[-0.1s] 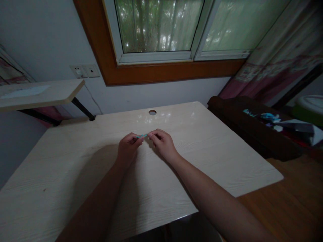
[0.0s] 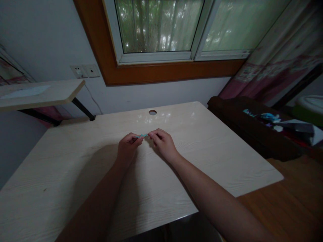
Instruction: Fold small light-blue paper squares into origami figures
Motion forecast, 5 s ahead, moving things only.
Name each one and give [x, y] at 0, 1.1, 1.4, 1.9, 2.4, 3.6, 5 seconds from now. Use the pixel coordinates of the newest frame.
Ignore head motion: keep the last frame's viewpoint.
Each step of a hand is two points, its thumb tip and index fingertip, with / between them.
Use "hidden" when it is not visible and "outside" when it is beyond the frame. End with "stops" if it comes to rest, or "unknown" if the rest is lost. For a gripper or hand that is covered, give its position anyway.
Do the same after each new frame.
right hand: [150, 134]/[148, 138] [148, 136]/[149, 139] [149, 135]/[149, 139] [148, 136]/[147, 133] [146, 140]/[145, 138] [147, 139]/[146, 139] [148, 142]/[144, 142]

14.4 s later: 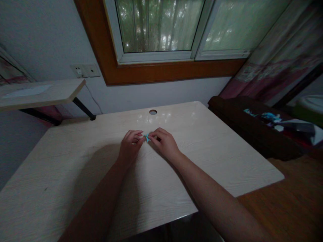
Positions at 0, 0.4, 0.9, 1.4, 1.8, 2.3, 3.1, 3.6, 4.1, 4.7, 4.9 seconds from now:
left hand: [144, 138]/[143, 133] [144, 138]/[144, 135] [143, 138]/[144, 139] [142, 139]/[143, 141] [141, 140]/[140, 143] [143, 139]/[144, 141] [144, 139]/[144, 141] [141, 137]/[143, 133] [145, 139]/[145, 137] [142, 136]/[140, 134] [144, 137]/[143, 136]

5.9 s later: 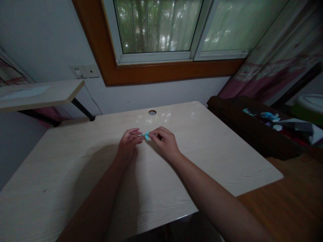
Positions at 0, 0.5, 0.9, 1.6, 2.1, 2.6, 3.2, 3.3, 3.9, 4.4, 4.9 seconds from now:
left hand: [141, 137]/[139, 130] [137, 136]/[137, 132] [138, 136]/[137, 132] [142, 137]/[143, 133] [145, 139]/[145, 139] [144, 138]/[144, 137] [144, 139]/[145, 139] [145, 139]/[145, 139] stops
right hand: [150, 135]/[149, 136] [155, 131]/[153, 132] [152, 135]/[150, 134] [151, 133]/[150, 134] [148, 136]/[148, 137] stops

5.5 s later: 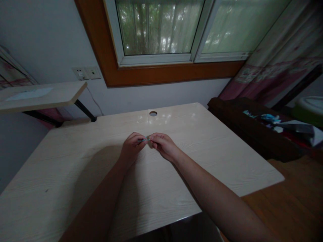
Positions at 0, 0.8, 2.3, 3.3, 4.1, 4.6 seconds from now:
left hand: [147, 141]/[147, 141] [145, 140]/[144, 139] [147, 142]/[147, 142] [143, 138]/[143, 137] [141, 138]/[140, 131] [145, 141]/[140, 130]

